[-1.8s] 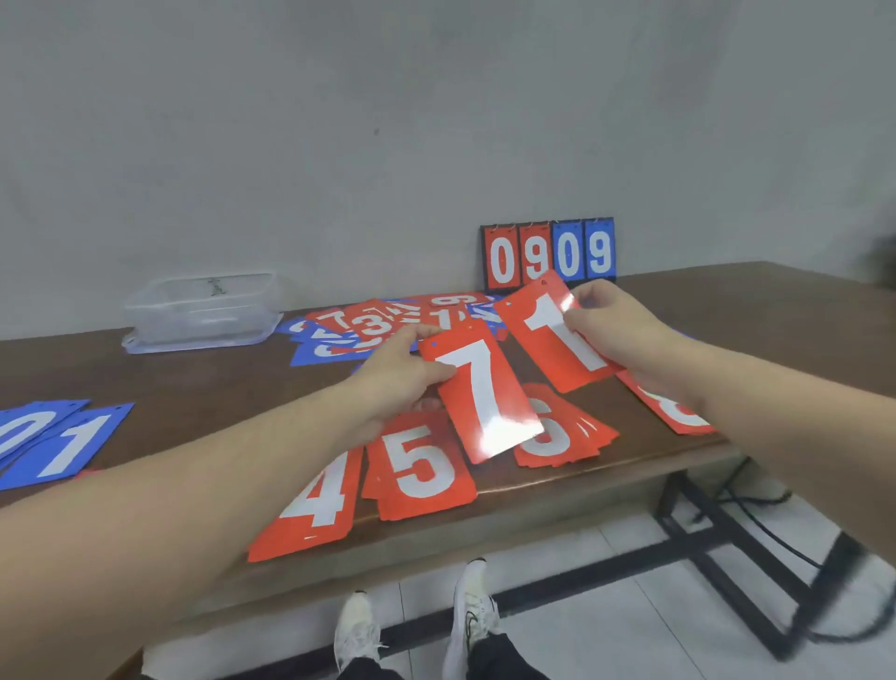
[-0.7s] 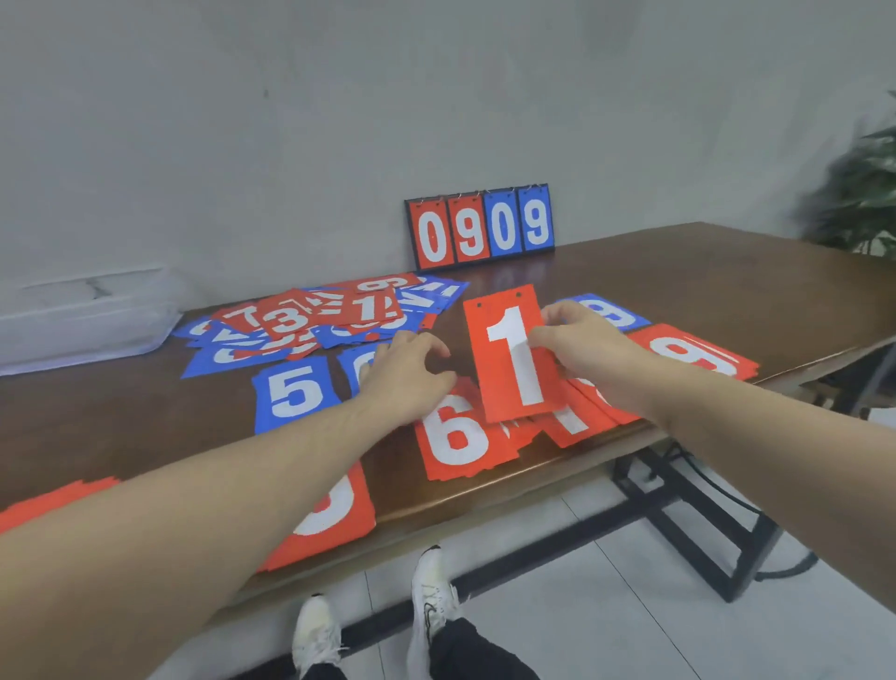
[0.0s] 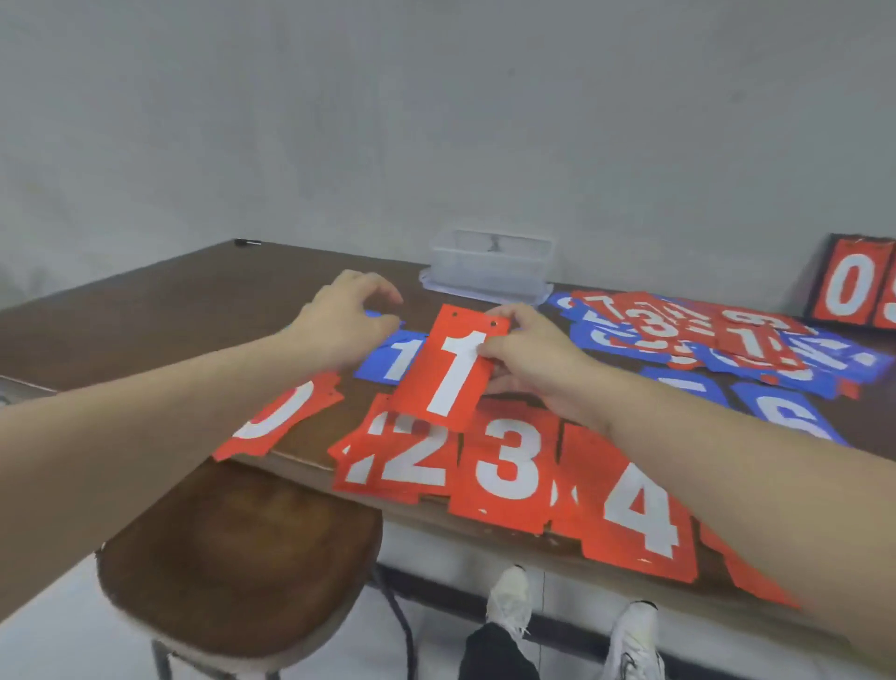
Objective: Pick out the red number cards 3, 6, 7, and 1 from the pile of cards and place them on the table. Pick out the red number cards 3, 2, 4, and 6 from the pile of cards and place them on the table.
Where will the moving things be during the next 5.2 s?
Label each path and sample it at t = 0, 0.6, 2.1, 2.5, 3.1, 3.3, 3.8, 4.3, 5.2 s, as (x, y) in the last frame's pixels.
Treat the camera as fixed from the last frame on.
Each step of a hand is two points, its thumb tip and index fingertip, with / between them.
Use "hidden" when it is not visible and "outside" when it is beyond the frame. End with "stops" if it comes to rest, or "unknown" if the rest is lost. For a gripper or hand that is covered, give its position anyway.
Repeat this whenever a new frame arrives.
red number 1 card: (451, 367) (247, 382) (255, 431) stops
red number 1 card: (746, 341) (746, 341) (746, 341) (746, 341) (746, 341) (746, 341) (741, 340) (745, 346) (791, 330)
left hand: (392, 318)/(402, 306) (239, 337)/(260, 328) (283, 378)/(280, 361) (329, 357)/(337, 347) (543, 347)/(544, 338) (613, 351)/(613, 338) (653, 313)/(644, 290) (662, 324)/(642, 298) (646, 332)/(646, 248)
right hand: (480, 351)/(479, 324) (319, 352)/(315, 342) (357, 366)/(362, 360) (379, 366)/(375, 360) (604, 357)/(596, 345) (690, 367)/(681, 353) (752, 335)/(745, 327) (736, 348)/(745, 315) (777, 351)/(815, 286)

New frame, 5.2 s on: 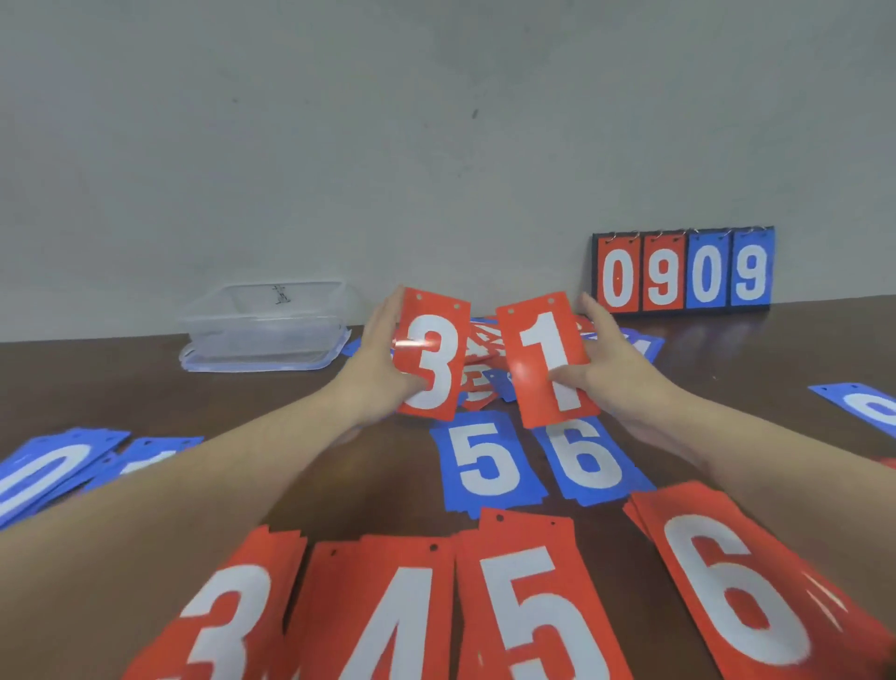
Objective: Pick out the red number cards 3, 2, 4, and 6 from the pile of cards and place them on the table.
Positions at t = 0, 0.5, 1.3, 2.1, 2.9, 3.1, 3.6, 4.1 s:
red number 3 card: (430, 353) (228, 421) outside (151, 621) (191, 644) (179, 647) (160, 669) outside
red number 1 card: (547, 359) (337, 520) outside hidden hidden hidden hidden hidden
left hand: (423, 383)/(402, 286) (201, 432)/(197, 386) outside (73, 611)/(89, 532) (114, 647)/(147, 556) outside/(107, 582) outside/(10, 565) outside
right hand: (552, 375)/(571, 299) (425, 402)/(417, 400) outside (290, 460)/(283, 439) outside/(211, 612) outside/(201, 614) (175, 659)/(174, 602) outside

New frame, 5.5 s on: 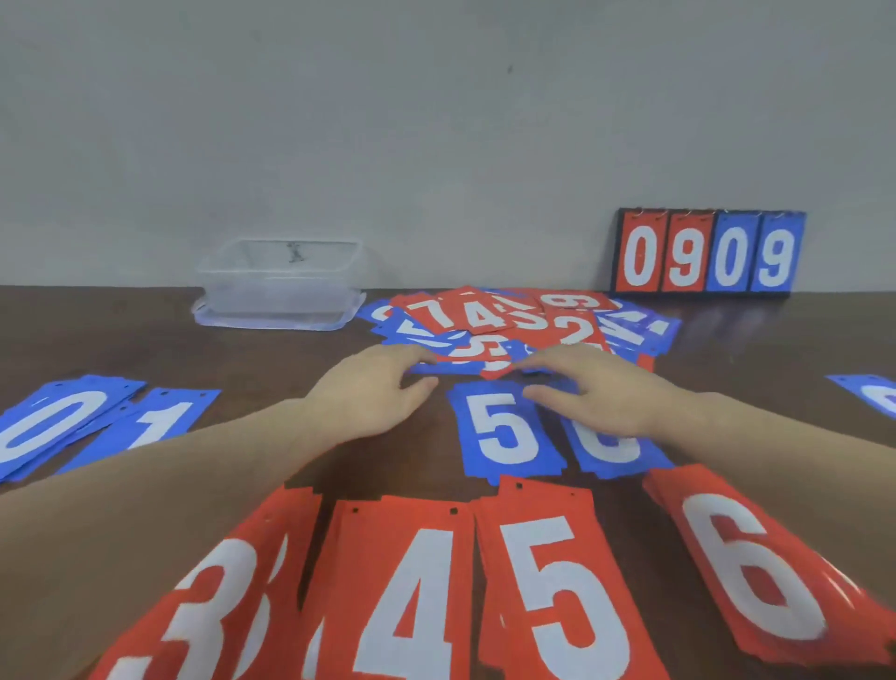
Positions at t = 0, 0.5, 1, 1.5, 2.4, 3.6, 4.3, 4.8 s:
red number 4 card: (479, 314) (483, 314) (484, 316) (500, 304) (432, 441) (397, 564) stops
red number 2 card: (574, 331) (575, 333) (581, 328) (589, 313) (593, 437) (176, 573) outside outside
left hand: (431, 376)/(435, 357) (482, 311)/(470, 289) (489, 315)/(473, 281) (494, 318)/(492, 261) (399, 459)/(405, 421) (12, 563)/(84, 542) outside (312, 385)/(331, 358)
right hand: (527, 389)/(515, 366) (572, 329)/(572, 306) (565, 339)/(572, 296) (587, 330)/(594, 252) (602, 387)/(595, 381) (266, 485)/(265, 415) (85, 546)/(110, 478) (413, 390)/(407, 374)

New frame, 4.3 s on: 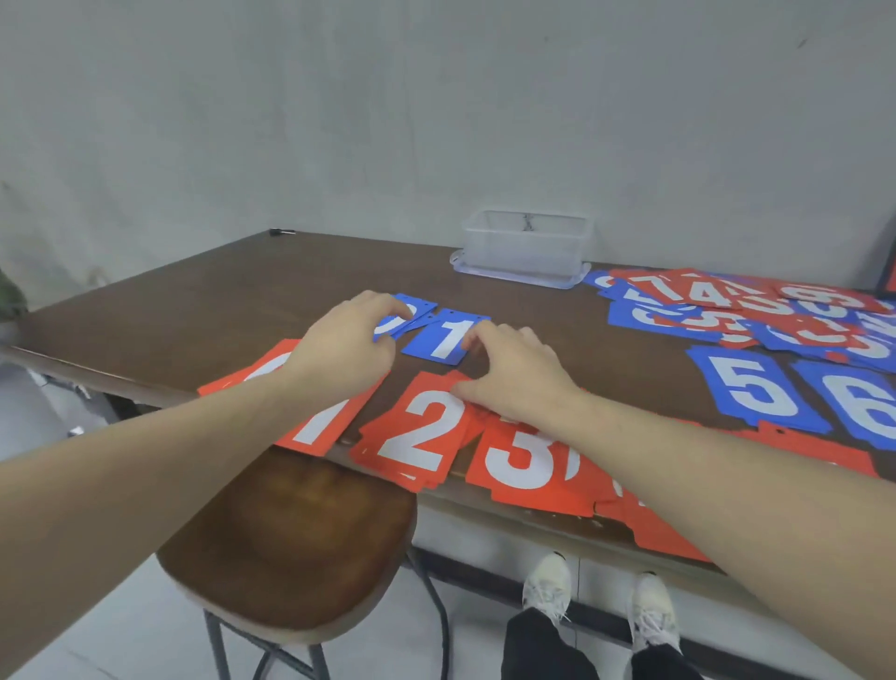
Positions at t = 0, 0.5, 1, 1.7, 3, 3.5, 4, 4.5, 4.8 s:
red number 4 card: (706, 292) (706, 292) (706, 292) (717, 302) (734, 274) (604, 356) (716, 427) (822, 515) (827, 536)
red number 6 card: (822, 296) (822, 296) (822, 296) (814, 316) (800, 294) (697, 347) (776, 407) (869, 462) outside
left hand: (377, 331)/(407, 309) (586, 317)/(599, 301) (696, 302)/(694, 291) (734, 310)/(723, 286) (694, 297)/(689, 221) (556, 352)/(566, 295) (621, 387)/(644, 340) (680, 432)/(693, 433) (692, 453)/(690, 427)
right hand: (453, 385)/(463, 350) (674, 336)/(669, 322) (815, 320)/(808, 311) (812, 297)/(827, 305) (826, 326)/(827, 279) (734, 368)/(743, 312) (828, 419)/(857, 338) outside outside

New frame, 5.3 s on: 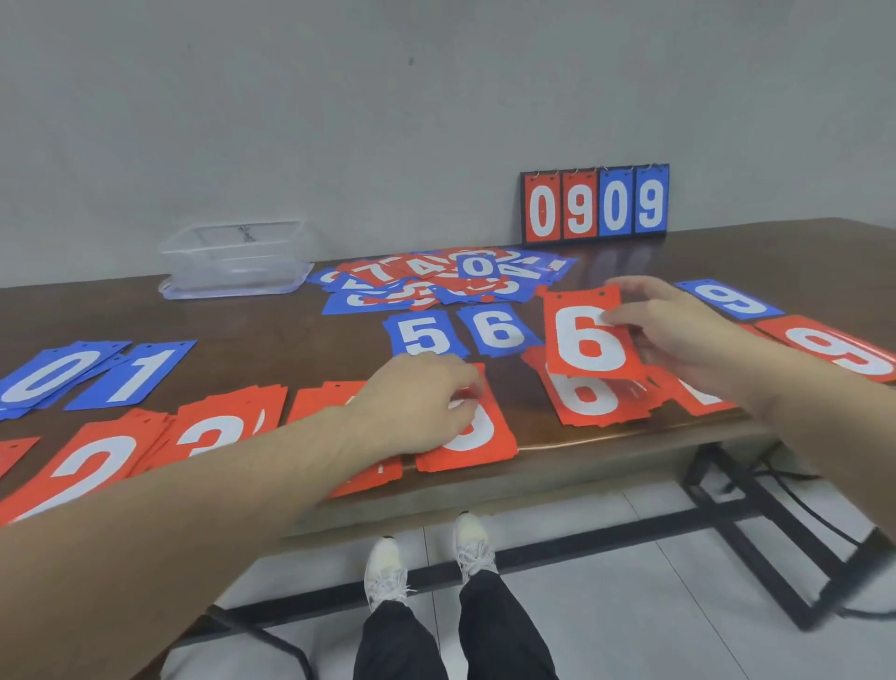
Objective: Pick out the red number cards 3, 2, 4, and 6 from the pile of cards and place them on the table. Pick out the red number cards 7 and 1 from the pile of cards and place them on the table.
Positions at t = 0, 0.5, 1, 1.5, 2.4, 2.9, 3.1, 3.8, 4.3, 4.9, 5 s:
red number 6 card: (589, 335) (585, 398) (557, 417) (581, 429) stops
red number 4 card: (424, 265) (424, 265) (424, 265) (424, 265) (428, 269) (428, 277) (429, 279) (433, 282) (420, 247) (320, 269) (282, 283)
blue number 0 card: (477, 265) (477, 265) (477, 265) (477, 265) (474, 266) (478, 274) (481, 270) (483, 257) (489, 243) (390, 263) (356, 279)
left hand: (472, 398)/(481, 392) (511, 390)/(519, 387) (476, 413)/(482, 389) (470, 372)/(482, 352) (422, 272)/(421, 261) (432, 274)/(423, 253) (432, 274)/(423, 252) (435, 273)/(427, 250) (418, 254)/(407, 214) (313, 295)/(275, 211) (265, 309)/(218, 224)
right hand: (598, 315)/(603, 288) (591, 369)/(585, 333) (563, 408)/(550, 393) (547, 346)/(542, 338) (477, 267)/(478, 259) (472, 279)/(481, 256) (471, 276)/(478, 251) (475, 272)/(486, 228) (489, 263)/(495, 201) (411, 270)/(407, 231) (378, 273)/(359, 267)

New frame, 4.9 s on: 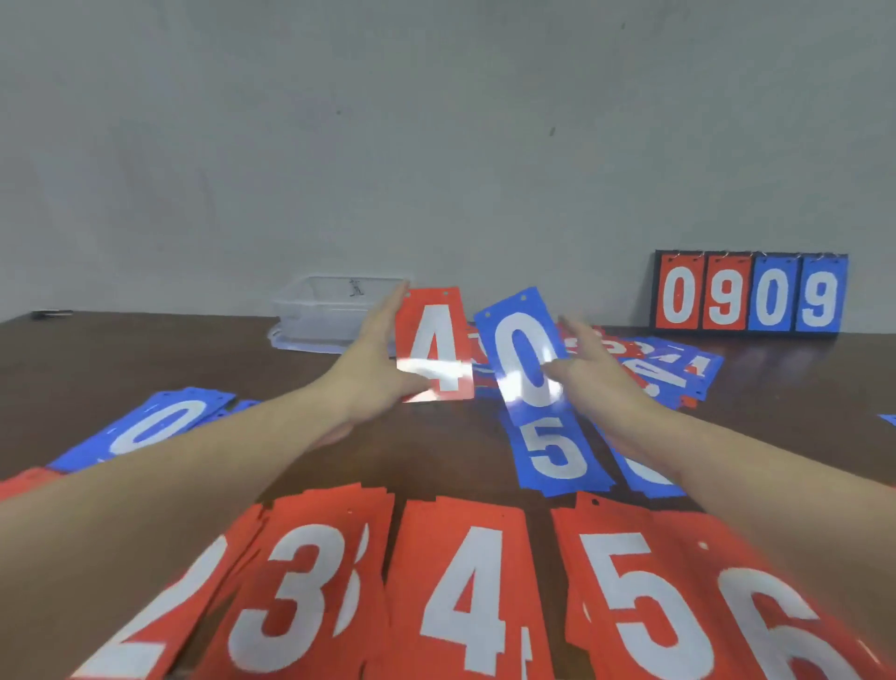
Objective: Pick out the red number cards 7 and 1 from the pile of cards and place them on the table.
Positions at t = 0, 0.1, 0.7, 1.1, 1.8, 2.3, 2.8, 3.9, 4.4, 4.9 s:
red number 4 card: (434, 344) (392, 355) (136, 406) (91, 426) (273, 417) (456, 515) (442, 577) stops
blue number 0 card: (525, 356) (486, 373) (228, 394) (154, 426) (159, 427) stops
red number 7 card: (477, 341) (477, 341) (477, 341) (477, 341) (477, 341) (477, 341) (477, 341) (493, 356) (499, 360) (505, 330)
red number 0 card: (562, 358) (562, 358) (562, 358) (562, 358) (562, 358) (562, 358) (562, 358) (570, 366) (577, 361) (580, 349)
left hand: (435, 385)/(407, 286) (383, 398)/(348, 296) (31, 466)/(65, 382) outside/(9, 399) (194, 421)/(203, 422) (420, 525)/(428, 437) (463, 443)/(470, 419) (510, 362)/(500, 335) (516, 364)/(508, 331) (513, 356)/(508, 309)
right hand: (550, 368)/(547, 319) (512, 369)/(489, 357) (247, 409)/(275, 327) (173, 411)/(181, 352) (321, 381)/(309, 362) (505, 421)/(484, 390) (585, 411)/(567, 392) (563, 371)/(562, 349) (579, 373)/(581, 343) (613, 356)/(601, 356)

